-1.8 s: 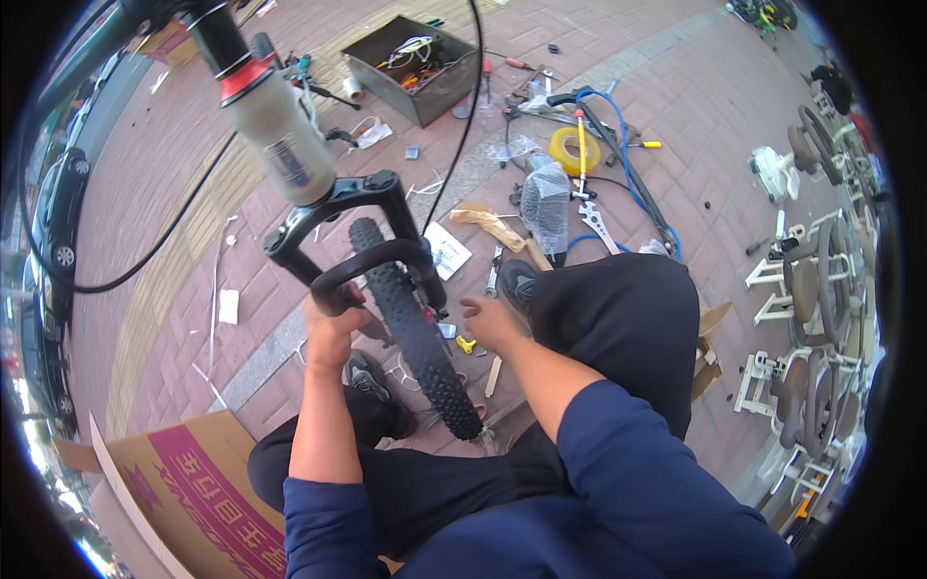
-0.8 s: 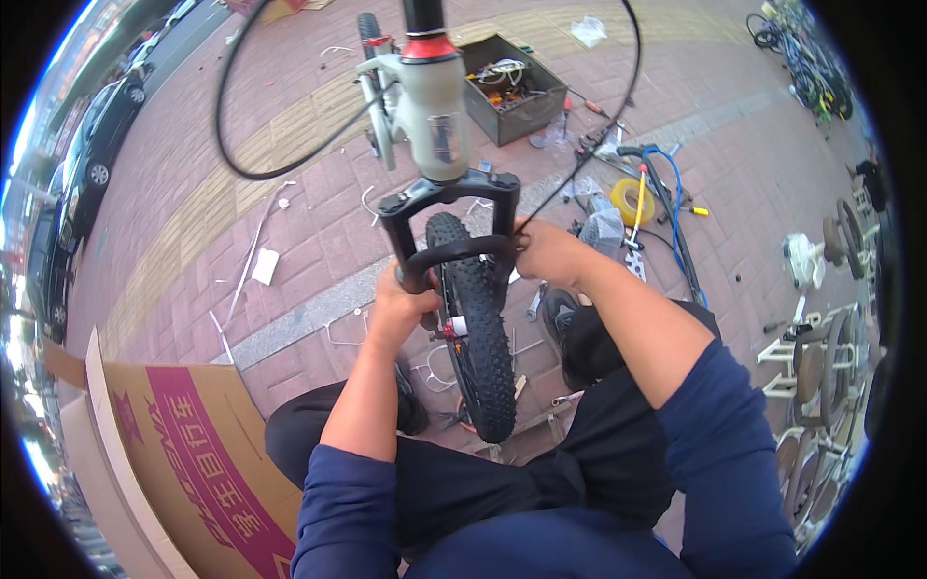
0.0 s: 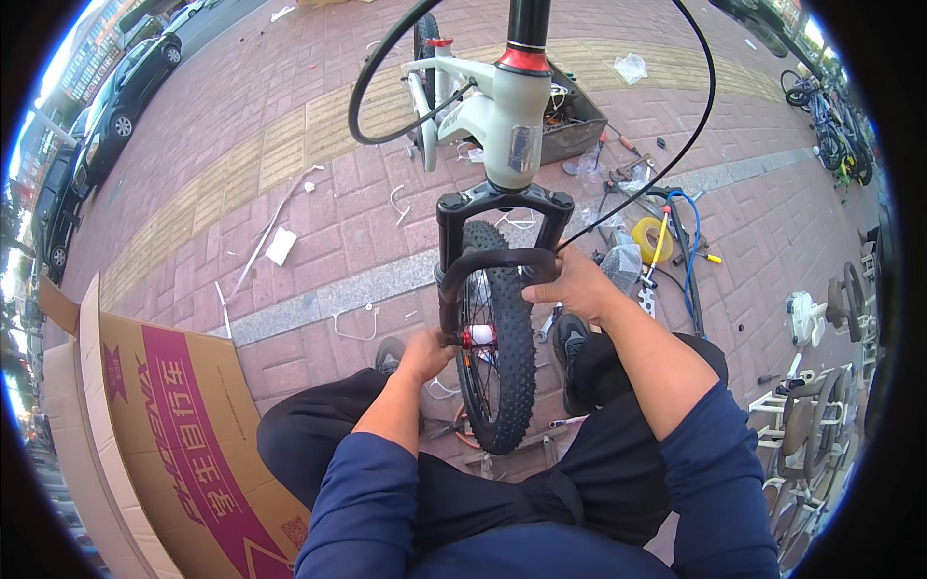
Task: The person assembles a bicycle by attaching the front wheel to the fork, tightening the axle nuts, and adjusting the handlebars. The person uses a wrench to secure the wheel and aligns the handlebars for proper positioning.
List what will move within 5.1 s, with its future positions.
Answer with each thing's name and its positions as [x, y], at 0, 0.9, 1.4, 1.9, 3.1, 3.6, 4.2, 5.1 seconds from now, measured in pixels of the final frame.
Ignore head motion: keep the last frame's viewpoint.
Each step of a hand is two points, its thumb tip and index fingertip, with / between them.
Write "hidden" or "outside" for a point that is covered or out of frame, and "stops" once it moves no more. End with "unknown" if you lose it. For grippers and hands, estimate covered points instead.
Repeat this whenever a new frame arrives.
pale green bicycle with black fork: [514, 130] [484, 131] [464, 141] [459, 144] [395, 168] [409, 156] [400, 157] [471, 146]
front wheel with knobby black tire: [495, 337] [489, 337] [473, 337] [468, 344] [445, 349] [454, 348] stops
left hand: [454, 350]/[451, 338] [461, 284]/[444, 260] [442, 287]/[424, 264] [488, 215]/[443, 197] [435, 241]/[405, 219] [437, 237]/[412, 211] [433, 237]/[405, 212] [486, 230]/[442, 209]
right hand: [524, 296]/[535, 253] [484, 370]/[522, 338] [448, 375]/[492, 347] [438, 394]/[477, 353] [483, 330]/[478, 342] [488, 341]/[484, 332] [488, 336]/[483, 336] [521, 272]/[543, 243]

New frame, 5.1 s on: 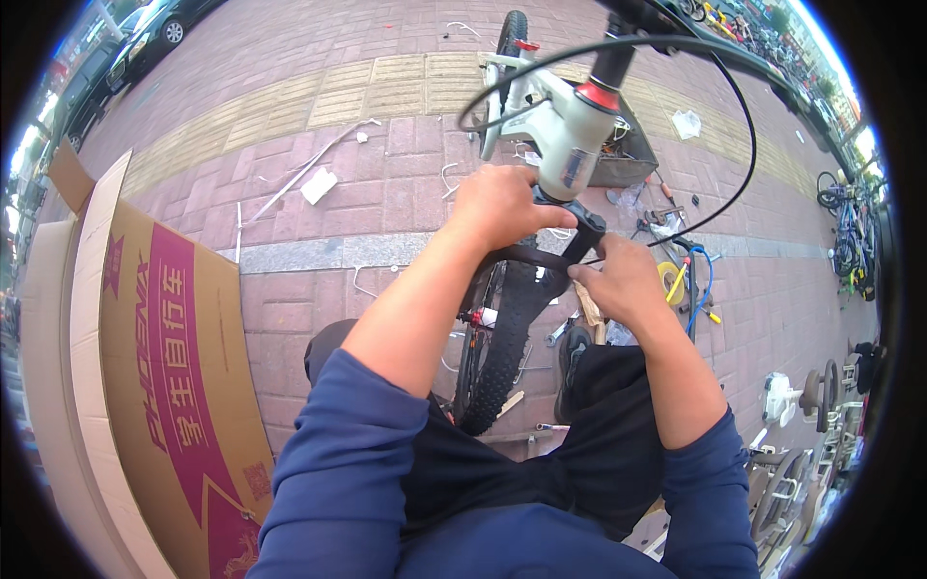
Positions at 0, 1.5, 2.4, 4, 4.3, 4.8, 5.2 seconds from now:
pale green bicycle with black fork: [574, 149] [613, 164] stops
left hand: [571, 224]/[529, 194] [458, 307]/[462, 324] [469, 309]/[476, 316] [469, 312]/[469, 314] [470, 317]/[468, 312] [471, 315]/[471, 308] [470, 318]/[465, 326]
right hand: [581, 272]/[603, 253] [594, 245]/[600, 258] stops

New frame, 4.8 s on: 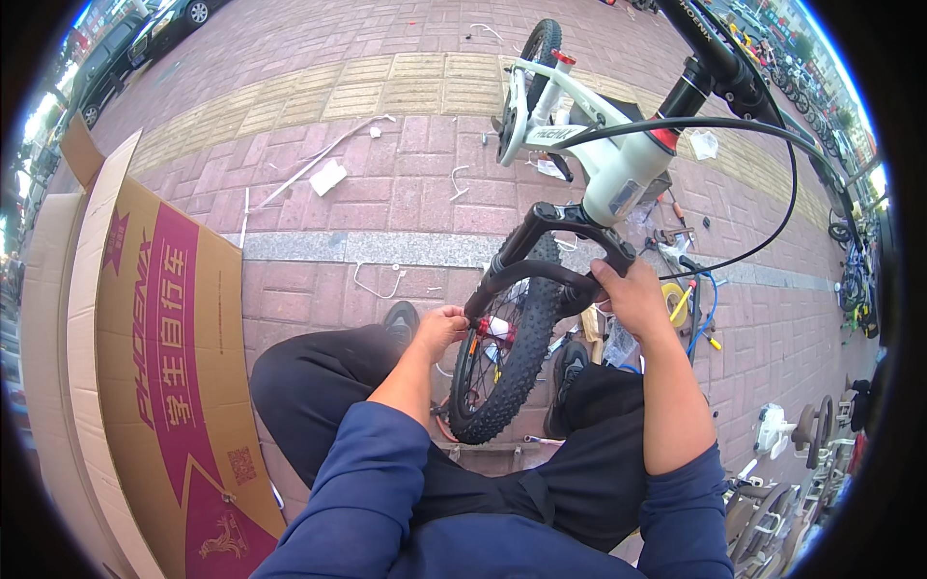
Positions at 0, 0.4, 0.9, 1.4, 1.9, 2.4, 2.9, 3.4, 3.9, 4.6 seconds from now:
pale green bicycle with black fork: [623, 181] [625, 182] [622, 182] [622, 180] [624, 182] [624, 181] [619, 186] [502, 139] [487, 122] [457, 116]
front wheel with knobby black tire: [507, 337] [507, 337] [506, 338] [505, 336] [507, 336] [508, 337] [505, 339] [459, 321] [473, 318] [448, 313]
left hand: [468, 321]/[468, 314] [467, 323]/[461, 331] [455, 328]/[451, 339] [466, 322]/[465, 320] [466, 321]/[467, 315] [457, 339]/[448, 345] [448, 284]/[439, 285] [524, 209]/[484, 191] [519, 185]/[465, 177] [487, 185]/[456, 173]
right hand: [596, 262]/[601, 278] [598, 265]/[604, 281] [597, 263]/[604, 280] [595, 264]/[603, 277] [596, 264]/[603, 277] [596, 265]/[603, 281] [594, 267]/[601, 279] [532, 254]/[549, 238] [443, 332]/[462, 328] [534, 381]/[545, 386]

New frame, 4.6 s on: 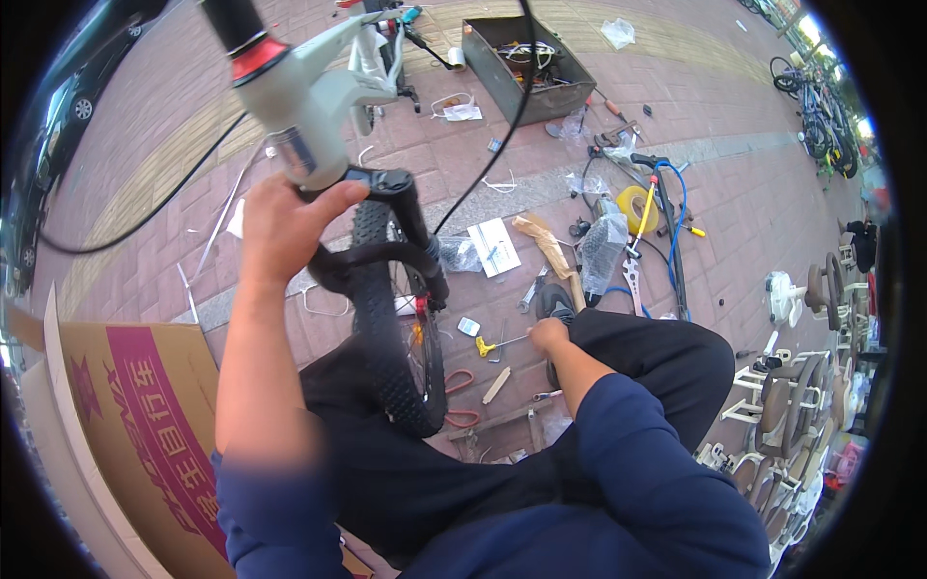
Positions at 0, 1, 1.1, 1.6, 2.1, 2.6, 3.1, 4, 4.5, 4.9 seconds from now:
pale green bicycle with black fork: [297, 127] [276, 124] [285, 122] [279, 130] [297, 119] [318, 112] [320, 104] [321, 105] [327, 111] [337, 105]
metal ring wrench: [547, 395] [541, 393] [529, 384] [468, 307] [469, 298] [483, 287] [484, 288] [473, 279] [476, 290] [477, 296]
left hand: [359, 190]/[328, 187] [340, 172]/[315, 173] [343, 173]/[316, 175] [341, 177]/[314, 181] [361, 168]/[331, 174] [374, 165]/[340, 173] [372, 163]/[333, 167] [373, 163]/[331, 167] [374, 171]/[332, 173] [383, 169]/[343, 169]
right hand: [523, 335]/[536, 335] [538, 403]/[539, 399] [527, 394]/[527, 390] [452, 301]/[459, 305] [449, 295]/[450, 292] [491, 268]/[495, 273] [518, 260]/[509, 274] [497, 253]/[491, 258] [447, 226]/[457, 225] [468, 299]/[468, 303]

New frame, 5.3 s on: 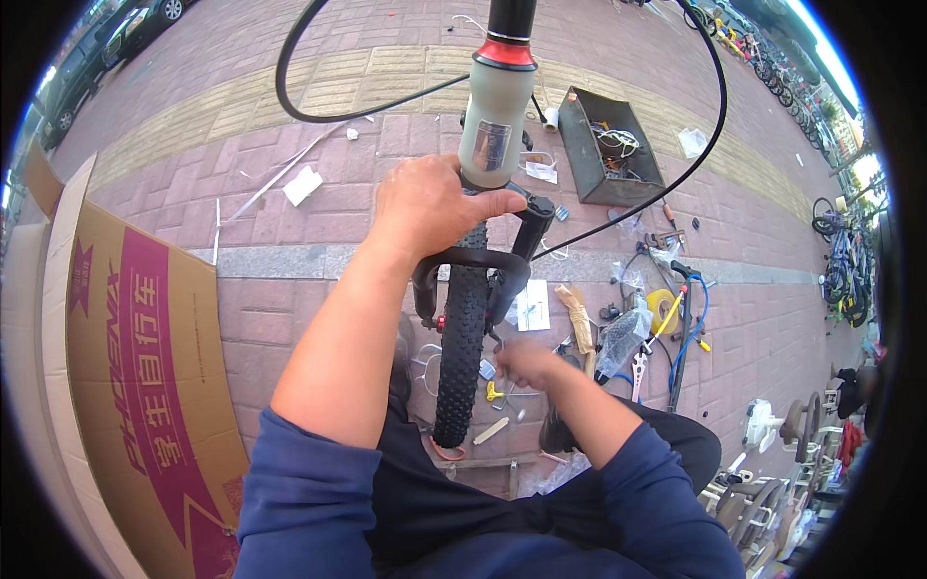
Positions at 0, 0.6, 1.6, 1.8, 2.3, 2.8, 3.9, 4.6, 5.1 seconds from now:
pale green bicycle with black fork: [494, 127] [484, 126] [477, 126] [471, 124] [474, 134] [476, 130] [479, 127] [462, 127] [488, 137]
metal ring wrench: [511, 359] [509, 360] [514, 371] [504, 368] [512, 365] [500, 364] [504, 381] [500, 367] [519, 363]
left hand: [521, 204]/[467, 185] [514, 203]/[460, 184] [506, 201]/[460, 182] [501, 200]/[456, 183] [504, 207]/[450, 190] [509, 203]/[457, 190] [512, 199]/[460, 186] [494, 201]/[447, 187] [517, 207]/[460, 198]
right hand: [495, 359]/[492, 362] [500, 359]/[506, 350] [506, 362]/[508, 358] [494, 360]/[500, 352] [499, 359]/[499, 364] [488, 362]/[497, 353] [494, 369]/[497, 367] [486, 361]/[496, 354] [504, 361]/[510, 375]

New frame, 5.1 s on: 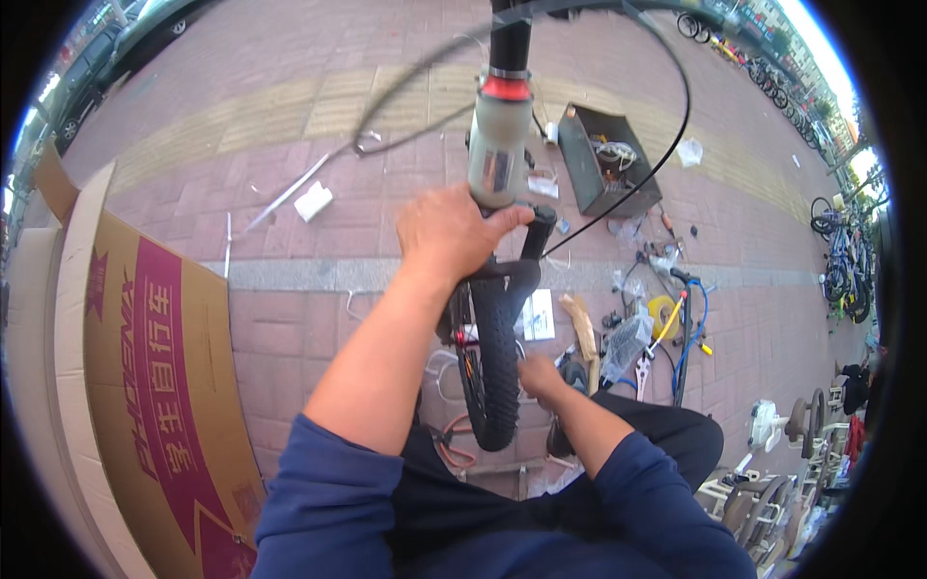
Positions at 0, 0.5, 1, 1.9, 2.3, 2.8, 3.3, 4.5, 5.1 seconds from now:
pale green bicycle with black fork: [498, 153] [517, 164] [529, 163] [530, 159] [547, 167] [511, 160] [487, 161] [502, 157] [490, 160]
front wheel with knobby black tire: [488, 345] [498, 340] [511, 326] [509, 332] [518, 336] [511, 331] [496, 334] stops
metal ring wrench: [527, 369] [548, 399] [571, 383] [489, 380] [450, 389] [478, 386] [459, 389] [464, 365] [460, 384]
left hand: [526, 217]/[472, 209] [530, 230]/[496, 227] [537, 228]/[525, 241] [533, 229]/[523, 232] [555, 225]/[542, 228] [521, 228]/[508, 238] [502, 230]/[490, 238] [513, 226]/[502, 235] [505, 226]/[499, 232]
right hand: [512, 367]/[519, 381] [534, 405]/[542, 398] [560, 387]/[571, 386] [489, 393]/[493, 390] [451, 339]/[447, 343] [465, 364]/[461, 365] [458, 386]/[460, 385] [466, 370]/[471, 370] [455, 378]/[471, 380]

